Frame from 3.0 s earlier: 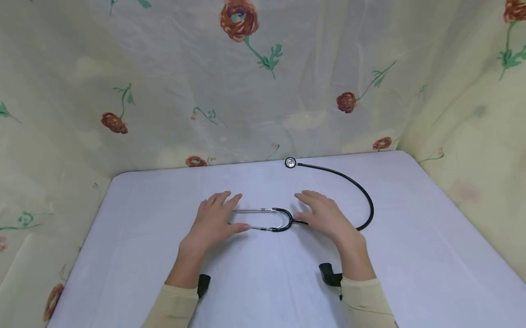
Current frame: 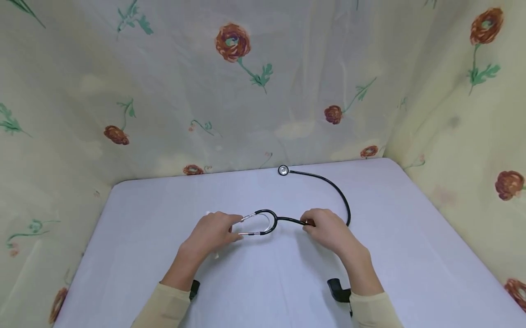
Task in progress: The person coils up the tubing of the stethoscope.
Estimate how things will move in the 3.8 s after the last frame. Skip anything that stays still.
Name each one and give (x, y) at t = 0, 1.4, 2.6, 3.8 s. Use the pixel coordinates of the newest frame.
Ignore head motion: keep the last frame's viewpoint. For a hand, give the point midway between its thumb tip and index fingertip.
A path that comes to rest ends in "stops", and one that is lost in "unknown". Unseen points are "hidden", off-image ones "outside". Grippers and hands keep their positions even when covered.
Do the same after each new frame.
black stethoscope: (276, 219) (285, 239) (290, 239) (270, 207)
left hand: (254, 227) (263, 241) (274, 240) (264, 223)
right hand: (309, 221) (285, 213) (276, 223) (276, 236)

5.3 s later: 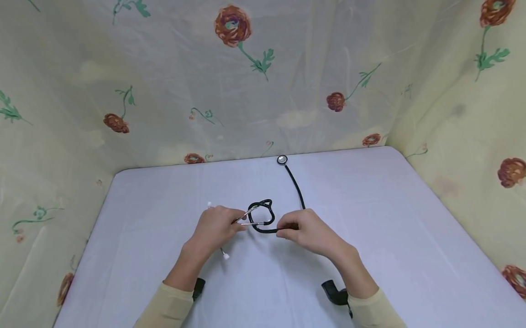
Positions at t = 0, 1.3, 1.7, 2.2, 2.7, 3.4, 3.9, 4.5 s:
black stethoscope: (268, 206) (291, 238) (294, 237) (294, 231) (289, 222) (269, 195) (263, 193) (254, 191)
left hand: (256, 223) (273, 245) (273, 244) (277, 242) (274, 235) (262, 217) (257, 214) (251, 212)
right hand: (285, 230) (281, 219) (281, 217) (284, 218) (285, 219) (282, 221) (280, 225) (279, 233)

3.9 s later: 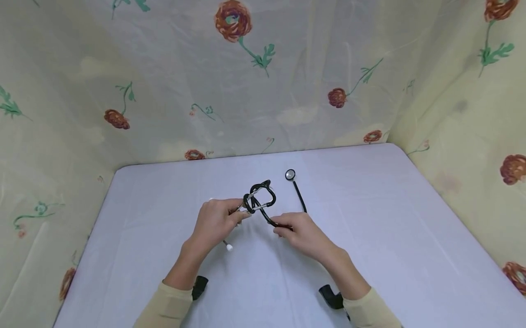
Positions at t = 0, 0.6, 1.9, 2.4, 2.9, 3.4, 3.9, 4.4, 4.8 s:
black stethoscope: (264, 190) (254, 188) (262, 228) (272, 233) (276, 234) (277, 235) (277, 228) (274, 219) (265, 206)
left hand: (258, 211) (252, 208) (265, 231) (267, 237) (271, 238) (272, 238) (272, 235) (269, 227) (264, 215)

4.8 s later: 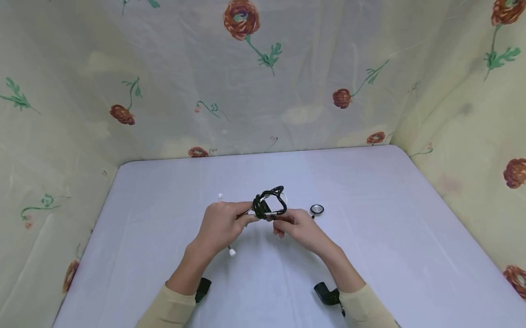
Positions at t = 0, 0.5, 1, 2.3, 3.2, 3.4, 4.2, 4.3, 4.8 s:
black stethoscope: (268, 204) (258, 198) (256, 199) (267, 225) (281, 236) (281, 235) (280, 223) (278, 221) (276, 215)
left hand: (267, 214) (258, 210) (257, 209) (266, 229) (277, 239) (278, 237) (279, 228) (277, 227) (274, 224)
right hand: (281, 219) (282, 228) (284, 234) (284, 222) (288, 215) (289, 212) (289, 212) (288, 212) (288, 216)

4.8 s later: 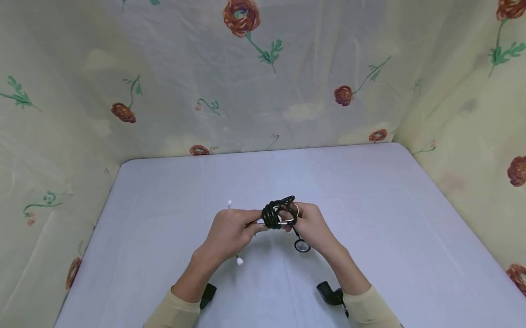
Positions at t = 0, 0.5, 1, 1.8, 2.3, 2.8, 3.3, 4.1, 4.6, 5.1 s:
black stethoscope: (277, 213) (264, 200) (259, 199) (261, 200) (268, 204) (268, 203) (269, 203) (268, 200) (266, 200) (264, 198)
left hand: (275, 222) (265, 212) (261, 211) (261, 214) (269, 216) (272, 213) (271, 215) (268, 211) stops

